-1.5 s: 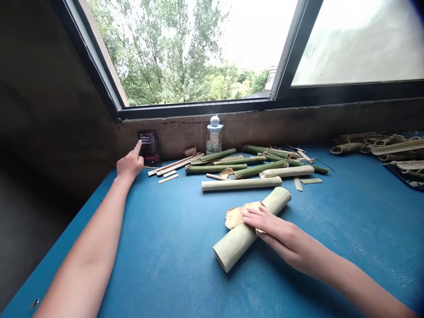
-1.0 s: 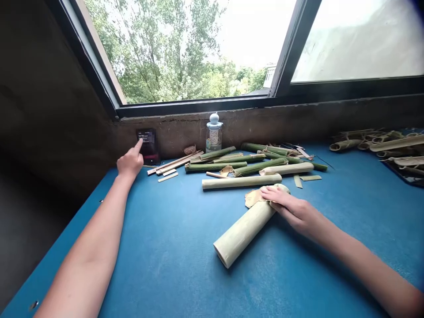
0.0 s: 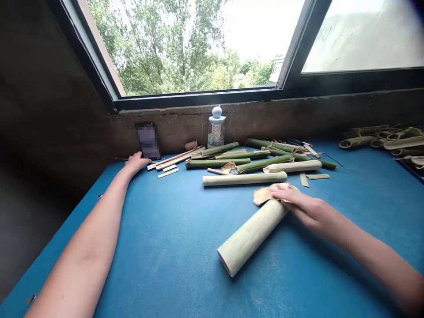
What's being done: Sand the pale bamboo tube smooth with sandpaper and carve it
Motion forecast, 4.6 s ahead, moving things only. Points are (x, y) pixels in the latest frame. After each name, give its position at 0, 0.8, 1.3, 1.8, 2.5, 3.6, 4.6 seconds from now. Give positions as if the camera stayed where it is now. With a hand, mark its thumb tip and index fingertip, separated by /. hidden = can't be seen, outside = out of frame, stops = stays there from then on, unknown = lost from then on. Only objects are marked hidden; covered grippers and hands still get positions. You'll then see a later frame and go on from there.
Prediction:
tan piece of sandpaper: (269, 194) (248, 211) (247, 212) (242, 216) (238, 224) (249, 209) (258, 201)
left hand: (150, 159)/(145, 156) (153, 157)/(144, 155) (154, 154)/(143, 154) (153, 158)/(143, 156) (158, 156)/(143, 154) (147, 148)/(145, 156) (148, 150)/(144, 152)
right hand: (280, 213)/(262, 202) (276, 225)/(254, 212) (272, 234)/(247, 221) (270, 235)/(246, 220) (270, 243)/(243, 229) (274, 226)/(253, 211) (274, 221)/(255, 206)

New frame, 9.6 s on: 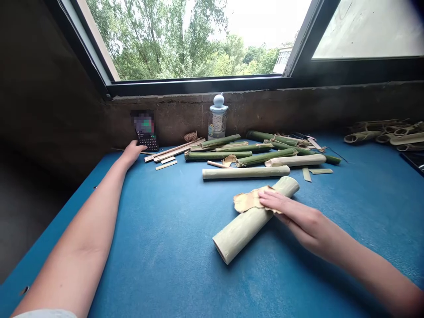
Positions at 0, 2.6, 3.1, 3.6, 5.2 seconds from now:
right hand: (279, 213)/(260, 199) (275, 209)/(259, 198) (274, 216)/(257, 203) (277, 217)/(258, 204) (283, 202)/(267, 191)

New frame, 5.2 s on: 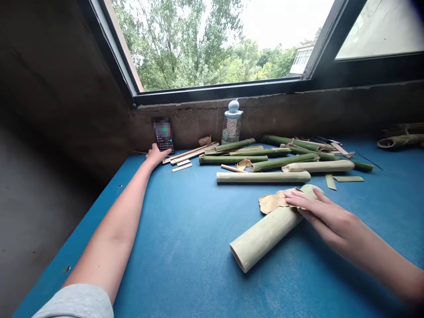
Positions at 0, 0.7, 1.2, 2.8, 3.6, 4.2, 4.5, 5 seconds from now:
tan piece of sandpaper: (278, 201) (274, 201) (284, 194) (279, 196) (282, 195) (279, 198) (282, 196) (291, 197)
right hand: (303, 208)/(286, 196) (295, 219)/(276, 204) (305, 206)/(287, 194) (302, 207)/(283, 196) (301, 209)/(284, 195) (300, 209)/(282, 196) (298, 209)/(281, 196) (303, 199)/(286, 191)

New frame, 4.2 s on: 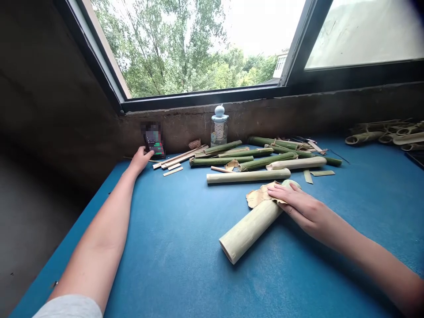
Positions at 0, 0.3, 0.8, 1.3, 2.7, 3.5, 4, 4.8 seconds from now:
tan piece of sandpaper: (264, 195) (266, 193) (274, 193) (265, 191) (273, 196) (311, 143) (300, 134) (282, 171)
thick pale bamboo tube: (260, 220) (260, 220) (260, 220) (258, 215) (249, 219) (231, 202) (270, 193) (244, 179)
left hand: (154, 151)/(149, 148) (152, 143)/(152, 152) (125, 123)/(127, 127) (234, 262)/(223, 232) (230, 258)/(217, 244) (273, 188)/(247, 175) (267, 227)/(257, 207) (239, 210)/(228, 194)
right hand: (281, 203)/(266, 193) (280, 204)/(265, 193) (284, 194)/(269, 188) (271, 211)/(258, 194) (272, 202)/(267, 203) (325, 124)/(294, 132) (309, 109)/(287, 118) (269, 134)/(256, 157)

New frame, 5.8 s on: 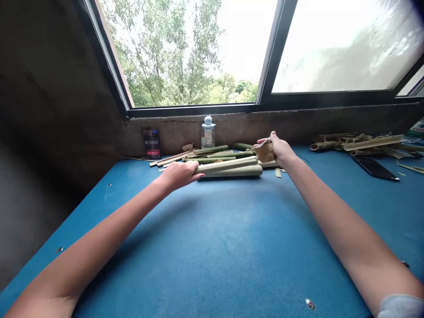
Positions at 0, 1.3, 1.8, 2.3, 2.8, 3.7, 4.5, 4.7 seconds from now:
tan piece of sandpaper: (265, 153) (253, 157) (251, 157) (272, 127) (274, 131) (274, 141) (224, 181) (219, 193)
thin pale bamboo tube: (224, 164) (222, 177) (221, 178) (242, 156) (244, 163) (244, 191) (240, 186) (239, 186)
right hand: (273, 128)/(258, 142) (245, 150)/(246, 152) (245, 149)/(246, 150) (278, 111)/(281, 127) (270, 120)/(268, 132) (270, 123)/(265, 133) (214, 156)/(210, 151) (218, 192)/(210, 169)

